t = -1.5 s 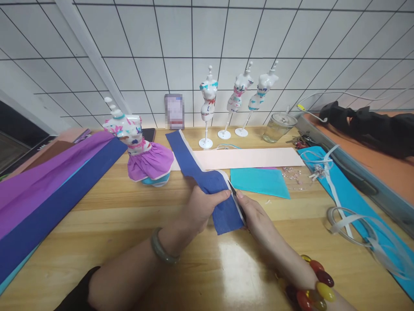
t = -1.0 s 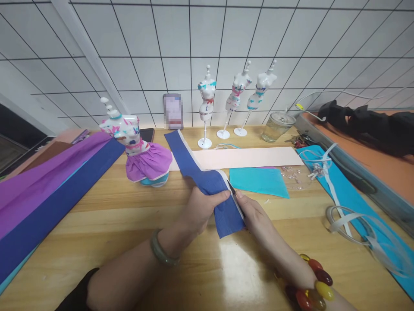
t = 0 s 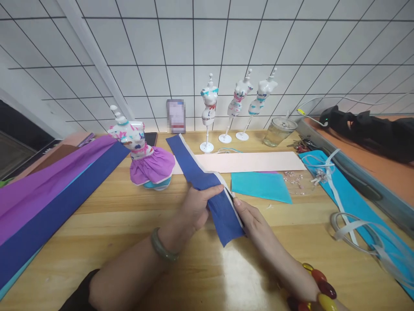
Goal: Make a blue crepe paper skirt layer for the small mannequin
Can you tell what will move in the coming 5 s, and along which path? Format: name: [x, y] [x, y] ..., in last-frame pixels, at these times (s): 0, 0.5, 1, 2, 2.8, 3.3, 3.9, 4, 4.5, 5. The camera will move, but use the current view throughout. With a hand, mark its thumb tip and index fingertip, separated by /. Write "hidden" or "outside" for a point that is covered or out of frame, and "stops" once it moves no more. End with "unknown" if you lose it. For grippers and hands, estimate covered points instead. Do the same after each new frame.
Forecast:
dark blue crepe paper strip with white edge: [204, 181] [207, 182] [209, 183] [205, 179] [207, 182] [213, 187] [212, 187] [212, 187] [213, 188] [209, 183]
left hand: [227, 185]/[220, 181] [233, 193]/[225, 188] [233, 194]/[226, 188] [221, 180]/[222, 185] [226, 187]/[218, 181] [234, 196]/[227, 188] [233, 196]/[226, 189] [233, 196]/[226, 188] [234, 197]/[227, 189] [225, 186]/[218, 181]
right hand: [233, 199]/[225, 213] [236, 196]/[224, 209] [235, 195]/[226, 211] [233, 197]/[228, 213] [234, 198]/[221, 209] [236, 196]/[223, 205] [236, 196]/[224, 207] [236, 196]/[223, 206] [234, 196]/[225, 208] [233, 199]/[225, 213]

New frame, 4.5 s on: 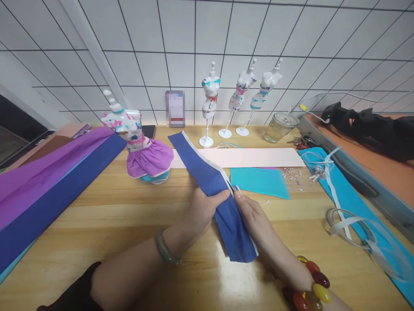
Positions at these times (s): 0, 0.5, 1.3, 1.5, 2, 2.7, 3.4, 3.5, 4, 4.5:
dark blue crepe paper strip with white edge: [212, 182] [208, 177] [214, 183] [214, 184] [214, 183] [220, 197] [219, 199] [221, 203] [225, 208] [225, 208]
left hand: [233, 191]/[226, 184] [224, 180]/[217, 175] [232, 190]/[224, 183] [232, 190]/[225, 182] [232, 191]/[226, 183] [223, 182]/[222, 180] [225, 182]/[219, 177] [228, 185]/[221, 179] [231, 190]/[225, 182] [231, 191]/[225, 183]

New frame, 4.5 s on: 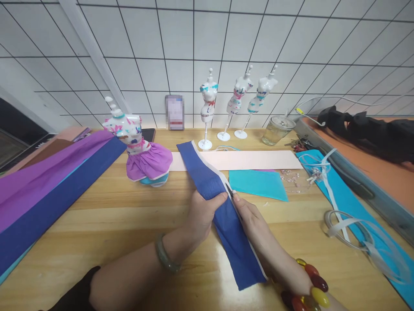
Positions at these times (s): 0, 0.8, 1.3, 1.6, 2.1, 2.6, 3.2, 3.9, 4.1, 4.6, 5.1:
left hand: [229, 193]/[223, 185] [221, 183]/[216, 178] [228, 191]/[222, 182] [229, 193]/[223, 184] [230, 193]/[222, 183] [229, 192]/[223, 182] [226, 189]/[219, 180] [229, 192]/[222, 184] [229, 192]/[221, 184] [229, 191]/[224, 186] [227, 189]/[221, 183]

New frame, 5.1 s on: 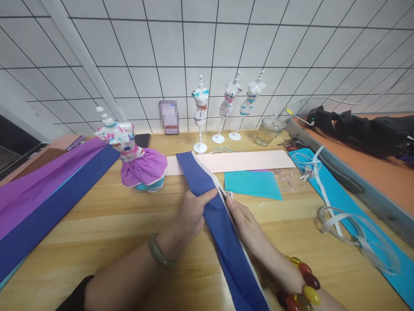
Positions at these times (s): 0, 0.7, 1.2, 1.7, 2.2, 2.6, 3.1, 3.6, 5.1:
dark blue crepe paper strip with white edge: [217, 216] [220, 221] [220, 221] [218, 220] [222, 229] [222, 230] [223, 230] [220, 225] [222, 231]
left hand: [221, 191]/[215, 186] [222, 193]/[217, 186] [223, 194]/[217, 187] [218, 188]/[212, 183] [223, 194]/[217, 189] [223, 196]/[217, 189] [224, 196]/[217, 189] [209, 182]/[213, 182] [221, 193]/[216, 188]
right hand: [227, 197]/[213, 206] [228, 197]/[218, 212] [226, 197]/[222, 214] [226, 198]/[215, 208] [228, 195]/[212, 200] [229, 195]/[212, 202] [226, 196]/[214, 204] [227, 196]/[216, 208] [224, 197]/[220, 212]

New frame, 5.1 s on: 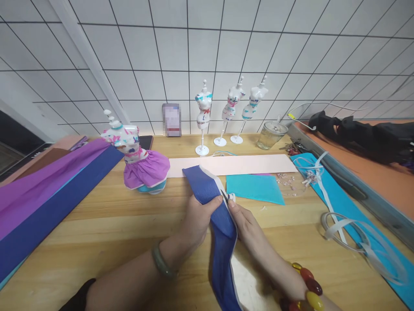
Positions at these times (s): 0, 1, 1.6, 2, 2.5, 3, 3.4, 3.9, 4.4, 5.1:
dark blue crepe paper strip with white edge: [224, 235] [223, 236] [228, 240] [228, 238] [225, 234] [228, 236] [229, 236] [230, 237] [226, 235] [232, 241]
left hand: [223, 197]/[219, 191] [224, 195]/[217, 189] [226, 198]/[221, 193] [225, 199]/[220, 194] [216, 186]/[217, 187] [225, 196]/[219, 191] [225, 197]/[219, 192] [226, 198]/[220, 193] [218, 189]/[215, 186] [226, 198]/[222, 194]
right hand: [227, 201]/[222, 216] [228, 200]/[213, 206] [229, 199]/[216, 208] [228, 200]/[222, 214] [229, 200]/[222, 215] [229, 200]/[216, 208] [229, 201]/[218, 211] [229, 200]/[224, 216] [228, 201]/[222, 217] [230, 199]/[221, 213]

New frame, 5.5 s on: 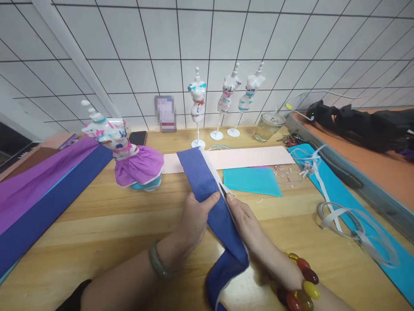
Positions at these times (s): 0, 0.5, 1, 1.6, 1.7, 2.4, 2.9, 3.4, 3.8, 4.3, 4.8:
dark blue crepe paper strip with white edge: [228, 237] [226, 235] [229, 239] [229, 240] [229, 240] [229, 240] [227, 241] [229, 246] [229, 246] [227, 244] [225, 246]

